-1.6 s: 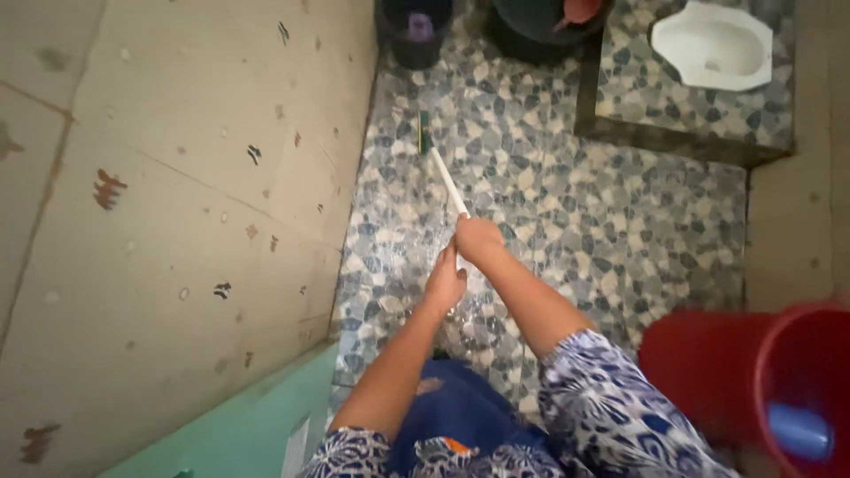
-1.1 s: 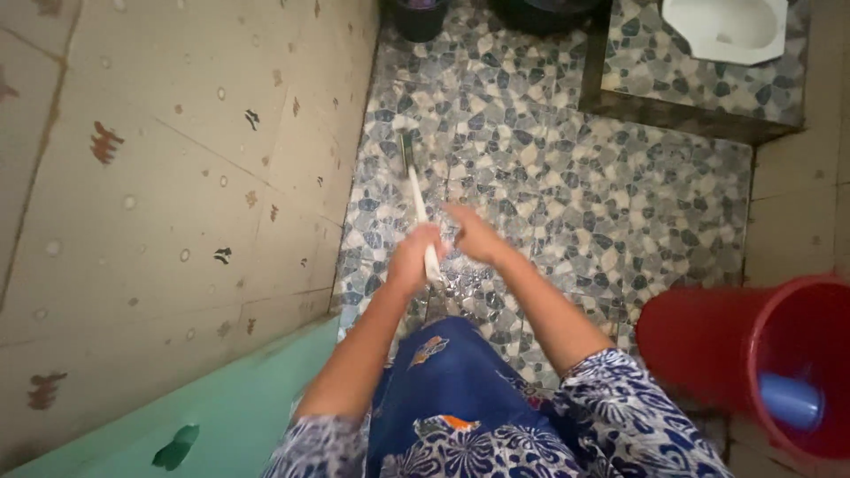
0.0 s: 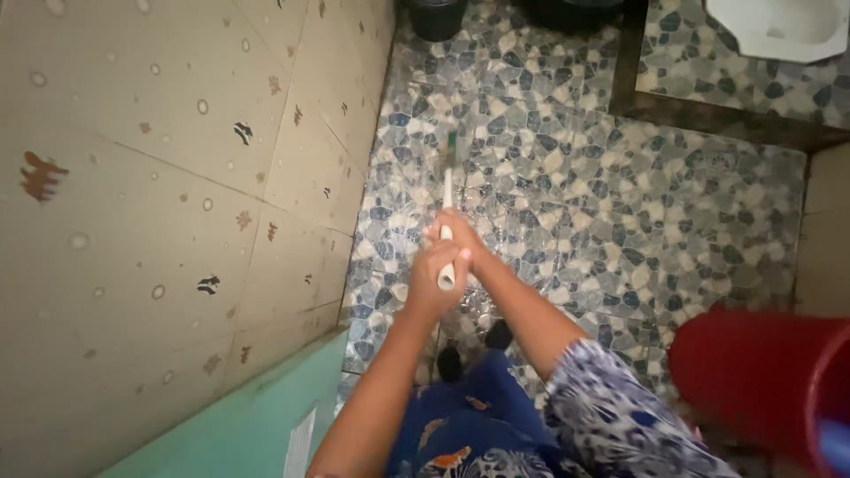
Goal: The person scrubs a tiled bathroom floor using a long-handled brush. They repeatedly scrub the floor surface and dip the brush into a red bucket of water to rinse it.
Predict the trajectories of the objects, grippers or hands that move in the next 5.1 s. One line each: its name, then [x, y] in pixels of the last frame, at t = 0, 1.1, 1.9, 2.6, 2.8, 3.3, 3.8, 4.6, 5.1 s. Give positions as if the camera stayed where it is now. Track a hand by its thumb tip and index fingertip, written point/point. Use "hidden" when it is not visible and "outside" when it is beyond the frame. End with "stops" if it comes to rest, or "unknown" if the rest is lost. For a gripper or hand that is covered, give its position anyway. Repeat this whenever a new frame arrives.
long-handled floor brush with white handle and green head: [449, 197] [452, 175] [454, 179] [438, 191] [434, 208] [471, 225] [446, 201] [451, 239] [412, 229]
left hand: [465, 252]/[460, 263] [484, 232]/[482, 233] [476, 269]/[454, 218] [426, 281]/[410, 243] [421, 281]/[408, 241] [408, 282]/[400, 245] [415, 297]/[419, 262] [424, 317]/[428, 268] [429, 289]/[432, 249]
right hand: [438, 221]/[443, 222] [449, 204]/[452, 210] [476, 240]/[478, 226] [469, 263]/[466, 239] [474, 283]/[470, 265] [527, 330]/[517, 294] [482, 284]/[479, 263] [474, 322]/[474, 293] [436, 245]/[430, 253]

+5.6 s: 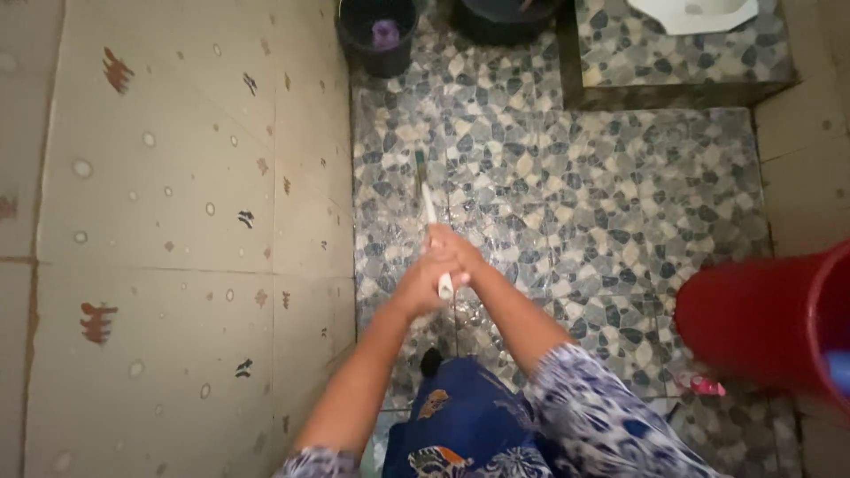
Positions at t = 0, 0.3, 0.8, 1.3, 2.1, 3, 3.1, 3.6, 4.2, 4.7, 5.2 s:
long-handled floor brush with white handle and green head: [429, 210] [442, 208] [452, 190] [462, 155] [458, 143] [455, 141] [450, 125] [444, 103] [429, 97] [406, 101] [397, 99]
left hand: [466, 284]/[455, 285] [463, 263]/[455, 271] [469, 241]/[468, 243] [481, 206]/[476, 210] [476, 184]/[474, 193] [483, 184]/[481, 186] [472, 163]/[473, 168] [475, 148]/[475, 144] [444, 126]/[444, 136] [429, 133]/[428, 144] [425, 128]/[421, 141]
right hand: [433, 234]/[425, 229] [420, 240]/[427, 242] [442, 214]/[444, 221] [450, 186]/[453, 190] [446, 185]/[447, 189] [444, 180]/[451, 186] [447, 158]/[444, 167] [439, 158]/[441, 156] [421, 127]/[422, 133] [404, 139]/[407, 139] [397, 140]/[401, 142]

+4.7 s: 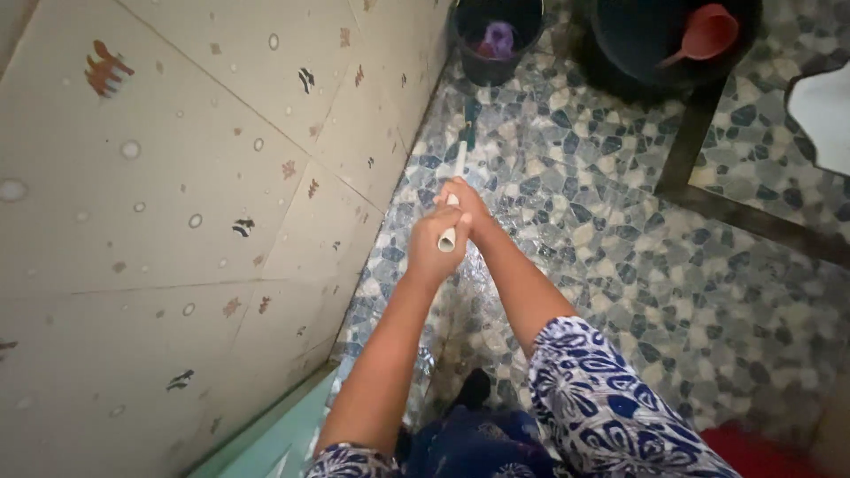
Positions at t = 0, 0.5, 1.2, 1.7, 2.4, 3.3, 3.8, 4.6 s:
long-handled floor brush with white handle and green head: [460, 163] [451, 158] [466, 163] [458, 154] [437, 162] [461, 171] [486, 166] [494, 206]
left hand: [466, 222]/[461, 230] [464, 217]/[455, 226] [483, 234]/[480, 234] [477, 213]/[471, 220] [451, 230]/[449, 227] [467, 236]/[462, 239] [487, 241]/[485, 238] [502, 275]/[492, 277]
right hand: [444, 189]/[447, 191] [437, 188]/[440, 192] [458, 190]/[458, 195] [448, 181]/[451, 186] [435, 187]/[431, 200] [445, 208]/[451, 207] [473, 186]/[471, 195] [479, 215]/[481, 224]

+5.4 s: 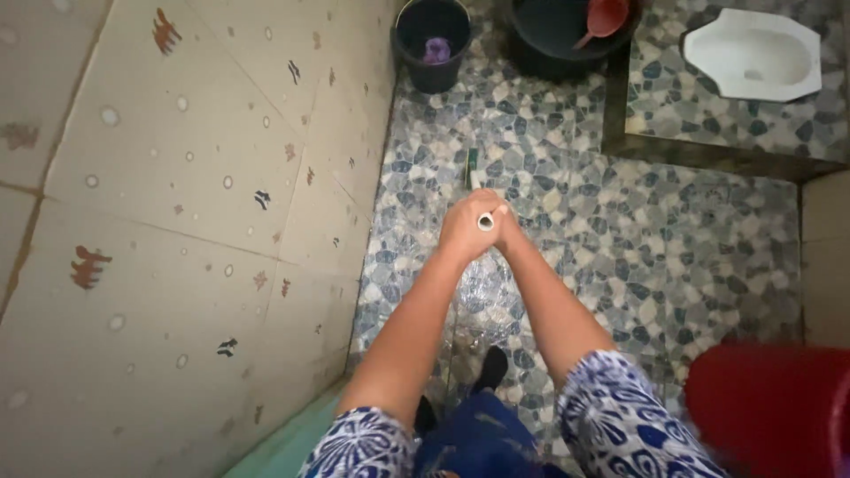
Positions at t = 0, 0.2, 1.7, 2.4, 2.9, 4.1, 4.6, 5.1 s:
long-handled floor brush with white handle and green head: [475, 187] [479, 183] [492, 244] [507, 294] [524, 307] [616, 354] [648, 376] [675, 402]
left hand: [503, 212]/[503, 210] [495, 208]/[492, 206] [489, 289]/[485, 288] [507, 342]/[493, 342] [515, 361]/[508, 358] [579, 403]/[566, 398] [615, 418]/[601, 413] [645, 457]/[634, 448]
right hand: [465, 217]/[465, 208] [460, 214]/[463, 204] [458, 274]/[461, 275] [469, 318]/[471, 317] [490, 312]/[490, 317] [545, 357]/[546, 362] [580, 365]/[576, 371] [586, 393]/[593, 403]

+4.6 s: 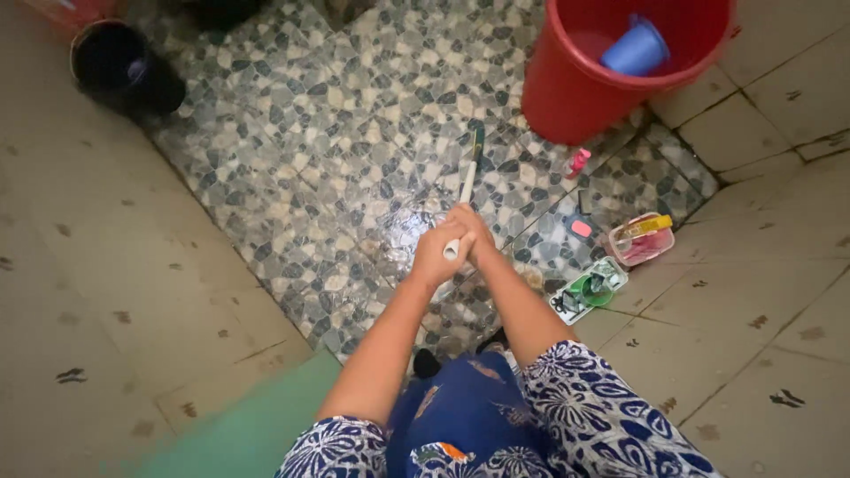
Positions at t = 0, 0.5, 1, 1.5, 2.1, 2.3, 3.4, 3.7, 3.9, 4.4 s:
long-handled floor brush with white handle and green head: [467, 183] [490, 186] [494, 178] [490, 173] [419, 207] [397, 227] [359, 229] [357, 254] stops
left hand: [472, 236]/[464, 242] [512, 242]/[504, 242] [519, 227]/[513, 229] [506, 216]/[499, 219] [444, 252]/[439, 257] [430, 291]/[423, 291] [424, 259]/[381, 252] [390, 277]/[361, 275] [372, 292]/[341, 282] [360, 300]/[327, 279]
right hand: [448, 214]/[450, 220] [471, 228]/[481, 230] [489, 203]/[492, 207] [469, 212]/[476, 219] [416, 237]/[420, 238] [403, 263]/[401, 262] [403, 255]/[400, 249] [392, 245]/[386, 224] [369, 266]/[359, 243] [370, 271]/[359, 242]

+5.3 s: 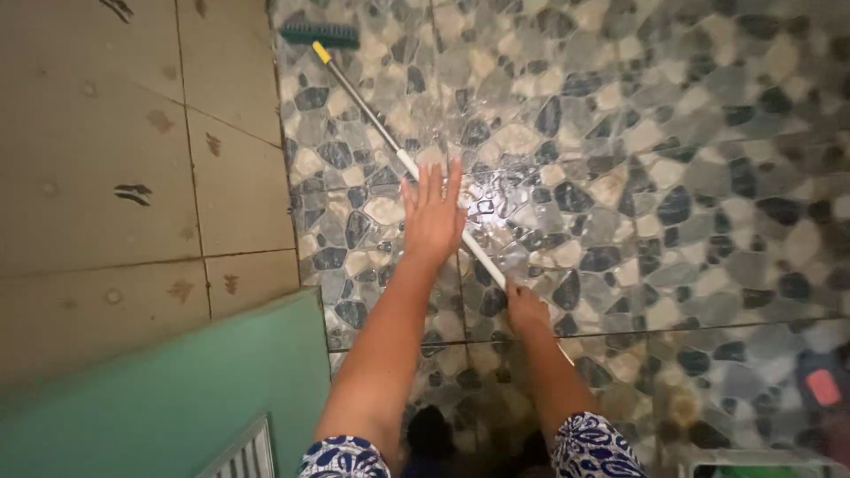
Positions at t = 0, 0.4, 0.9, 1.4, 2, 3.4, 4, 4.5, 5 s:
long-handled floor brush with white handle and green head: [433, 194] [413, 141] [418, 135] [440, 160] [439, 198] [402, 198] [390, 212] [382, 245] [352, 269]
left hand: [461, 212]/[452, 161] [454, 213]/[454, 162] [462, 238]/[461, 186] [467, 273]/[455, 221] [457, 318]/[450, 273] [454, 286]/[410, 236] [412, 331]/[375, 282] [392, 336]/[364, 283] [378, 331]/[356, 294]
right hand: [509, 307]/[508, 277] [497, 227]/[490, 201] [496, 215]/[500, 192] [516, 253]/[513, 223] [474, 270]/[481, 264] [431, 268]/[443, 250] [424, 274]/[427, 265] [429, 319]/[431, 307] [372, 317]/[370, 316]

